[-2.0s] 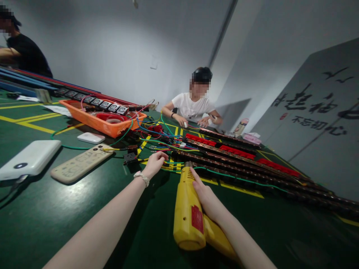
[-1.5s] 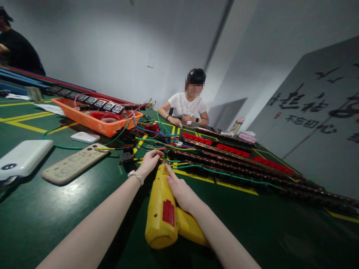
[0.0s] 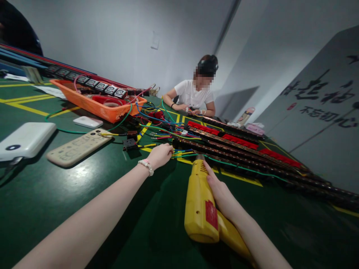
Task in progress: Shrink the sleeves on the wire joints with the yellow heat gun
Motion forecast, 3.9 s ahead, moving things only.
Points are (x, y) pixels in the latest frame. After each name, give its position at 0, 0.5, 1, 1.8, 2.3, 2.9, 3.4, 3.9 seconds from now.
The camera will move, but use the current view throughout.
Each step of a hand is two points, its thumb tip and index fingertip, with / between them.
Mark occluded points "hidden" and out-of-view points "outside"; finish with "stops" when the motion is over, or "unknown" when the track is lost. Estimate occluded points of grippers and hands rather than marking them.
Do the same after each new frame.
yellow heat gun: (201, 203) (201, 204) (193, 199) (161, 186) (168, 186) (191, 188) (177, 187) (162, 187)
left hand: (170, 152)/(172, 154) (172, 153)/(170, 154) (171, 144)/(170, 144) (163, 141)/(167, 142) (164, 142)/(167, 142) (165, 139)/(168, 140) stops
right hand: (208, 173)/(207, 162) (209, 174)/(207, 164) (201, 170)/(200, 158) (170, 158)/(170, 147) (175, 159)/(174, 148) (198, 161)/(198, 152) (185, 159)/(184, 149) (172, 159)/(172, 146)

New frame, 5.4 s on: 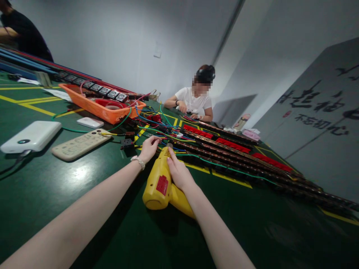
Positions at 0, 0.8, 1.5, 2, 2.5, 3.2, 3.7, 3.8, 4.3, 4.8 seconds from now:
yellow heat gun: (159, 180) (152, 178) (176, 184) (176, 184) (170, 182) (152, 176) (167, 182) (174, 184) (178, 184) (159, 178)
right hand: (168, 158)/(170, 147) (161, 157)/(163, 146) (187, 163)/(188, 152) (186, 163)/(188, 153) (181, 160)/(182, 151) (162, 154)/(165, 145) (178, 160)/(178, 151) (183, 162)/(183, 153) (187, 164)/(188, 154) (168, 157)/(170, 148)

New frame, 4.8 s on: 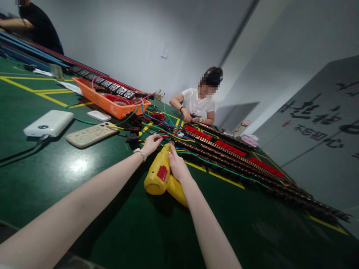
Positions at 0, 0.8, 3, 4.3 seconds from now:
yellow heat gun: (159, 170) (159, 169) hidden (166, 207)
black connector block with wires: (133, 137) (133, 137) (128, 138) (141, 151)
left hand: (163, 139)/(164, 140) (163, 139)/(164, 140) (133, 143)/(132, 136) (145, 157)/(149, 152)

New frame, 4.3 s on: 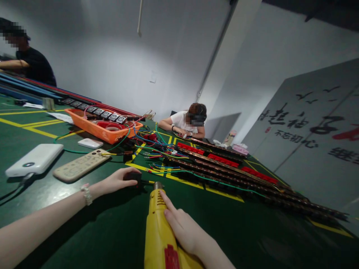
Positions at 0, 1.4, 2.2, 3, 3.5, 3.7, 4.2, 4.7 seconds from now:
yellow heat gun: (162, 239) (147, 241) (161, 225) (156, 227) stops
phone in beige case: (82, 165) (82, 165) (82, 165) (89, 158) (124, 174) (124, 184) (124, 194) (122, 194)
black connector block with wires: (134, 177) (135, 178) (134, 174) (137, 170) stops
left hand: (138, 183)/(142, 175) (141, 183)/(144, 175) (140, 178)/(142, 163) (101, 157)/(86, 156) (113, 150)/(147, 159) (117, 158)/(147, 169) (120, 167)/(149, 177) (117, 168)/(153, 177)
right hand: (167, 207)/(164, 192) outside/(160, 217) outside/(171, 204) (190, 217)/(183, 187) unknown

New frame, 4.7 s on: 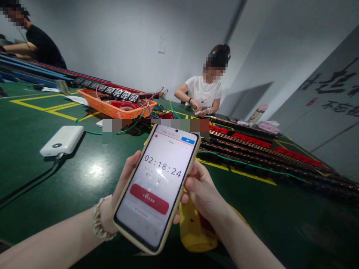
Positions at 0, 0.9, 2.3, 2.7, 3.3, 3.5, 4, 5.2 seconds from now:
yellow heat gun: (195, 223) (195, 223) (195, 223) (195, 223) (197, 210) (197, 210) (185, 204) (197, 208)
phone in beige case: (157, 188) (154, 182) (151, 158) (130, 144) (123, 145) (119, 149) stops
left hand: (142, 152)/(186, 163) (138, 150)/(175, 157) (140, 141)/(168, 151) (136, 137)/(138, 139) (136, 150)/(132, 137) (160, 154)/(160, 144) (167, 155)/(166, 146) (165, 155)/(167, 148)
right hand: (185, 182)/(176, 167) (186, 168)/(185, 166) (180, 163)/(179, 158) (170, 175)/(166, 174) (203, 247)/(202, 204) (196, 256)/(204, 196) (184, 251)/(190, 183) (201, 252)/(203, 187)

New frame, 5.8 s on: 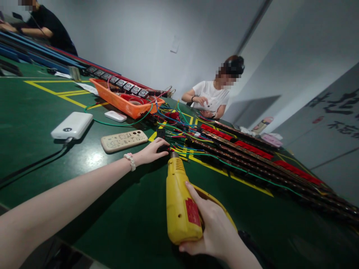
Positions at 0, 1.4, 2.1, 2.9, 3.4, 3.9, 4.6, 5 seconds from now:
yellow heat gun: (182, 203) (193, 203) (194, 204) (196, 200) (210, 207) (204, 204) (171, 194) (190, 197)
right hand: (181, 252)/(188, 183) (192, 242)/(198, 183) (192, 234)/(204, 185) (197, 235)/(202, 180) (211, 234)/(218, 188) (203, 231)/(214, 186) (161, 228)/(182, 175) (192, 231)/(194, 177)

